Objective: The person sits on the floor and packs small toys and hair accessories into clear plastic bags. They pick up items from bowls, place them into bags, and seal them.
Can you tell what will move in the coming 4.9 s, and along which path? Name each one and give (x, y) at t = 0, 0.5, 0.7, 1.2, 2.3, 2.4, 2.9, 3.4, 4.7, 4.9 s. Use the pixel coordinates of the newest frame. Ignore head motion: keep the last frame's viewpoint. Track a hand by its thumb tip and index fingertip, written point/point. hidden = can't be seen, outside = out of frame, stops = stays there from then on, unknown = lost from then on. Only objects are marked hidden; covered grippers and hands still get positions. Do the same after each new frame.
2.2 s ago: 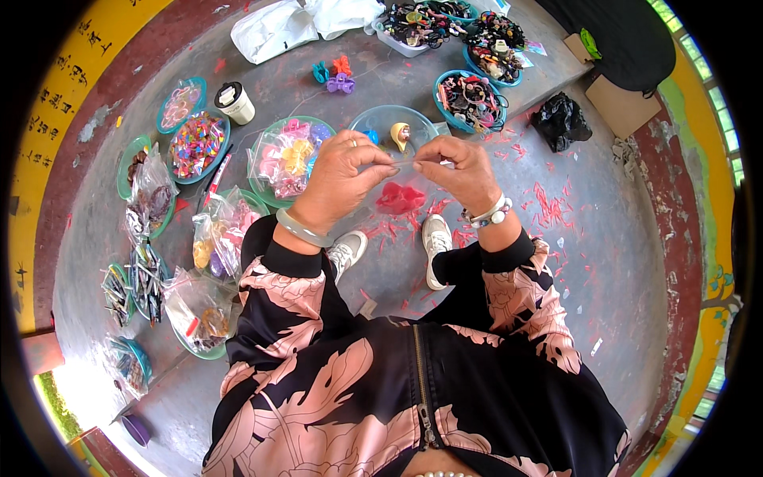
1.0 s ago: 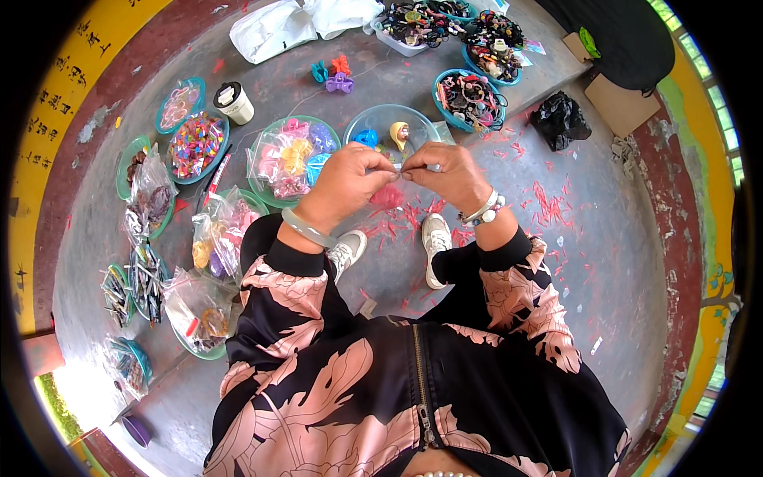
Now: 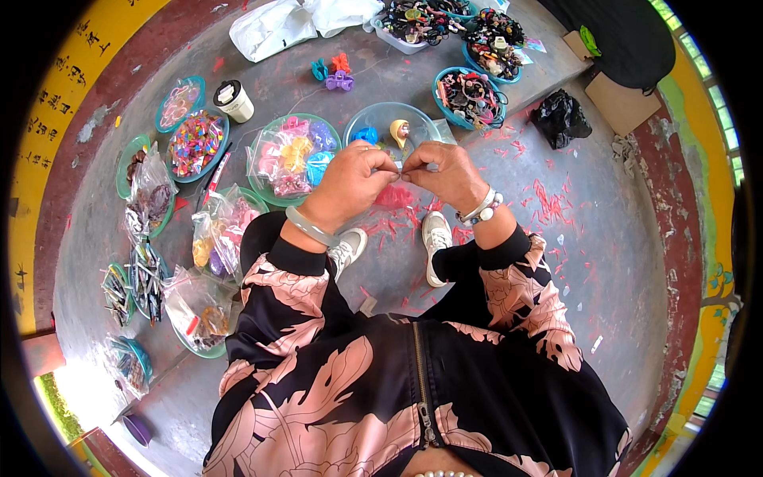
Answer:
clear zip bag of red hair ties: (395, 193) (390, 188) (403, 176) (421, 166) (423, 171) (413, 176) (416, 182) (416, 161) (393, 188) (391, 192)
left hand: (393, 178)/(393, 171) (387, 169)/(387, 163) (386, 165)/(386, 159) (381, 148)/(381, 142) (402, 163)/(400, 141) (403, 164)/(403, 152) (397, 169)/(397, 164) (384, 156)/(384, 155) (400, 161)/(399, 160) (402, 164)/(399, 164)
right hand: (409, 177)/(410, 170) (421, 169)/(421, 161) (424, 161)/(423, 153) (450, 136)/(447, 132) (421, 153)/(422, 147) (416, 154)/(417, 150) (416, 161)/(414, 156) (451, 137)/(447, 132) (418, 166)/(419, 160) (418, 167)/(417, 162)

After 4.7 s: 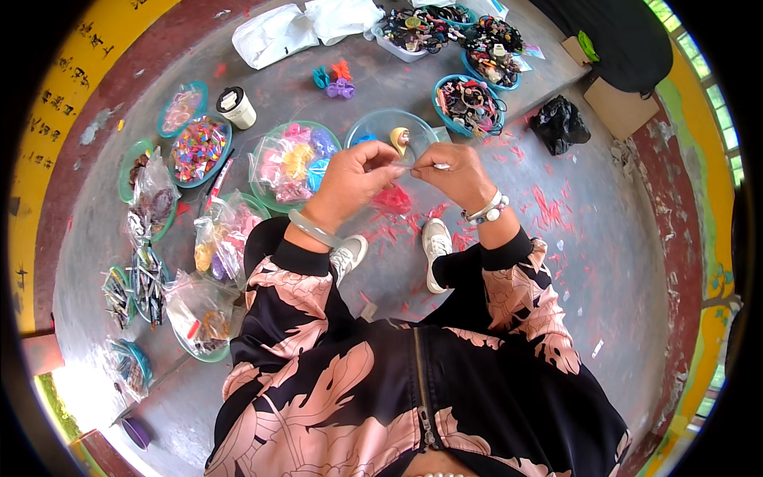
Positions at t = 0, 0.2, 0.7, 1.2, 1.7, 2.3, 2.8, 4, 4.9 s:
clear zip bag of red hair ties: (393, 194) (392, 198) (391, 190) (406, 176) (235, 174) (226, 223) (221, 224) (237, 209) (237, 209)
left hand: (400, 168)/(399, 167) (401, 171)/(399, 171) (396, 159)/(391, 159) (393, 150)/(392, 150) (211, 145)/(220, 140) (200, 225)/(207, 228) (210, 229)/(207, 229) (237, 192)/(219, 176) (332, 100)/(330, 80)
right hand: (417, 173)/(419, 167) (417, 174)/(417, 169) (431, 168)/(433, 163) (445, 155)/(443, 152) (444, 165)/(436, 165) (424, 172)/(420, 174) (417, 173)/(413, 177) (416, 197)/(416, 200) (436, 227)/(432, 215)

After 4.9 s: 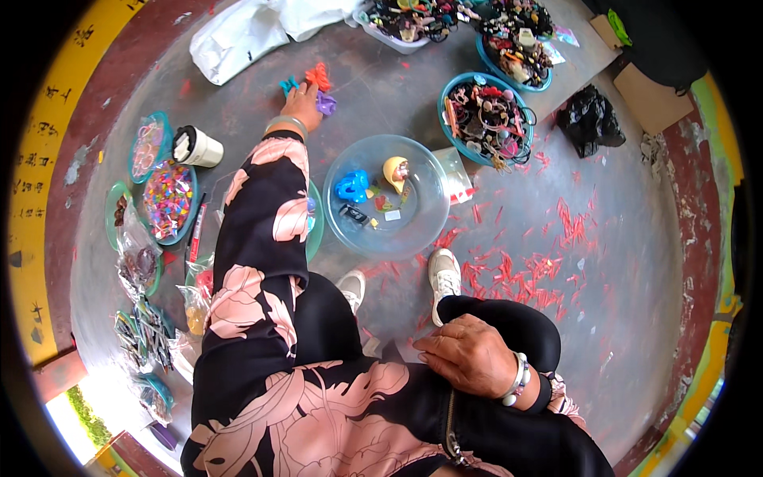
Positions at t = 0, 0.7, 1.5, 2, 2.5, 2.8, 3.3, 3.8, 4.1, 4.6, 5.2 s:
purple hair claw clip: (324, 104) (396, 134) (412, 201) stops
black and grey phone holder clip: (354, 215) (354, 215) (362, 216) (345, 193) (335, 169) (368, 165) (407, 195) (462, 279) (448, 262) (452, 319) (463, 285)
left hand: (317, 111)/(313, 85) (391, 153)/(390, 127) (353, 202)/(353, 195) (349, 175)/(359, 173) (341, 171)/(349, 175) (351, 164)/(354, 170) (359, 171)/(360, 172) (387, 209)/(387, 189) (381, 193)/(378, 176) (397, 194)/(401, 177) (419, 212)/(422, 166)
right hand: (430, 358)/(427, 345) (434, 366)/(431, 354) (429, 376)/(427, 364) (427, 376)/(424, 365) (437, 386)/(428, 366) unknown

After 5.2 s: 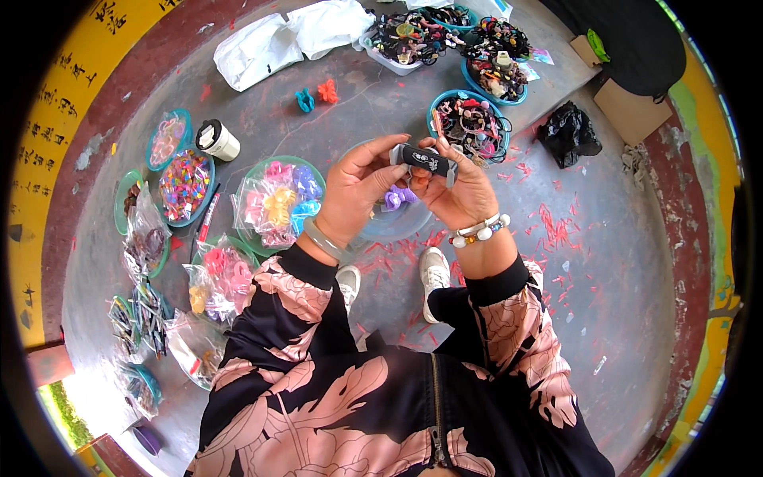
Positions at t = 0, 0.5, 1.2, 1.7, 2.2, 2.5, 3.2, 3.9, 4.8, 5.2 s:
black and grey phone holder clip: (423, 161) (423, 171) (406, 175) (398, 177) (403, 154) (399, 155) (397, 151) (398, 161) (398, 147) (400, 145)
left hand: (402, 169)/(403, 138) (395, 172)/(403, 148) (383, 169)/(389, 154) (394, 182)/(390, 160) (371, 150)/(384, 150) (373, 148)/(378, 152) (385, 164)/(381, 145) (377, 160)/(377, 134) (369, 153)/(374, 126) (371, 154)/(383, 131)
right hand: (448, 138)/(427, 144) (449, 146)/(428, 149) (424, 173)/(417, 154) (414, 173)/(414, 158) (421, 160)/(416, 146) (421, 162)/(423, 148) (423, 160)/(421, 144) (433, 146)/(417, 176) (430, 151)/(420, 149) (424, 162)/(425, 136)

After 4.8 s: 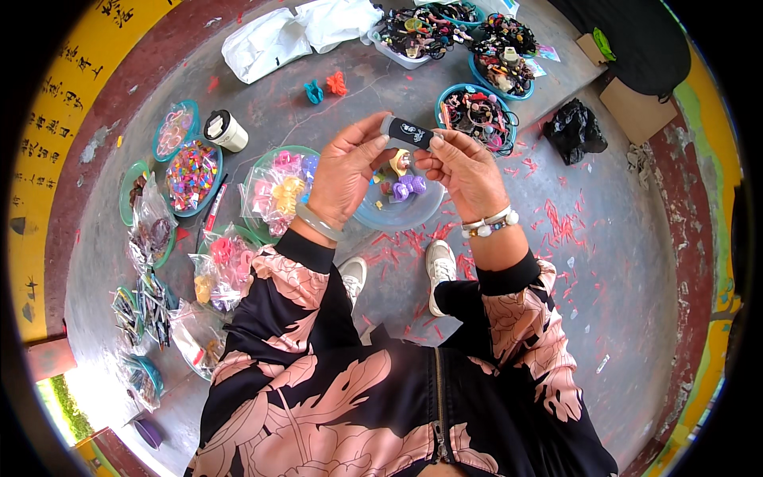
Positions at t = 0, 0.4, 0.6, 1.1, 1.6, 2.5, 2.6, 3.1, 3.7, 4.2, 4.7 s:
black and grey phone holder clip: (410, 132) (412, 130) (407, 135) (416, 146) (416, 153) (385, 112) (394, 106) (425, 112) stops
orange hair claw clip: (336, 83) (336, 83) (336, 83) (336, 83) (336, 83) (336, 83) (336, 83) (336, 81) (367, 93) (390, 188) (381, 181)
teal hair claw clip: (314, 92) (314, 92) (314, 92) (314, 92) (314, 92) (314, 92) (314, 92) (309, 87) (348, 123) (390, 166) (381, 162)
left hand: (381, 139)/(385, 113) (383, 140)/(394, 118) (380, 144)/(387, 119) (391, 159)/(397, 132) (404, 161)/(410, 141) (386, 115)/(379, 109) (393, 108)/(385, 100) (340, 89)/(319, 81) (367, 107)/(361, 93) (388, 177)/(385, 153) (281, 227)/(283, 232)
right hand: (440, 138)/(430, 137) (435, 149)/(435, 124) (436, 149)/(435, 119) (423, 156)/(424, 134) (432, 150)/(436, 136) (402, 260)/(399, 252) (405, 260)/(401, 251) (408, 257)/(399, 246) (405, 263)/(404, 257) (413, 261)/(412, 258) (422, 244)/(425, 242)

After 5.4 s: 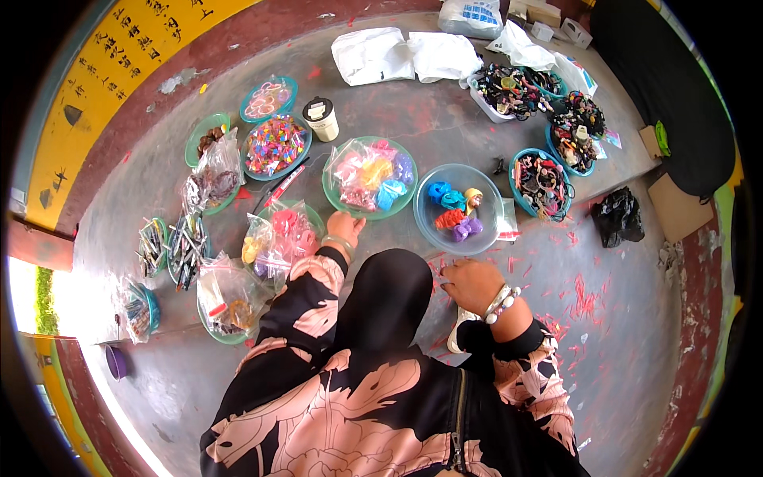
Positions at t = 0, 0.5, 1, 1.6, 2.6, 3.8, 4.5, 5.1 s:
green bowl of bagged multicolour hair ties: (371, 176) (410, 124) (414, 117) stops
green bowl of bagged pink hair ties: (284, 241) (284, 241) (284, 241) (287, 246) (355, 190) (372, 135) stops
left hand: (350, 213)/(353, 208) (400, 158)/(402, 154) (392, 193)/(394, 189) (283, 296)/(287, 290) (342, 233)/(344, 227) (370, 210)/(372, 208) (332, 307)/(337, 298) (317, 342)/(323, 327)
right hand: (447, 284)/(453, 278) (448, 286)/(452, 279) (448, 273)/(451, 268) (443, 280)/(445, 274) (444, 285)/(447, 282) (432, 268)/(436, 262) (408, 280)/(406, 260) (408, 328)/(407, 311)

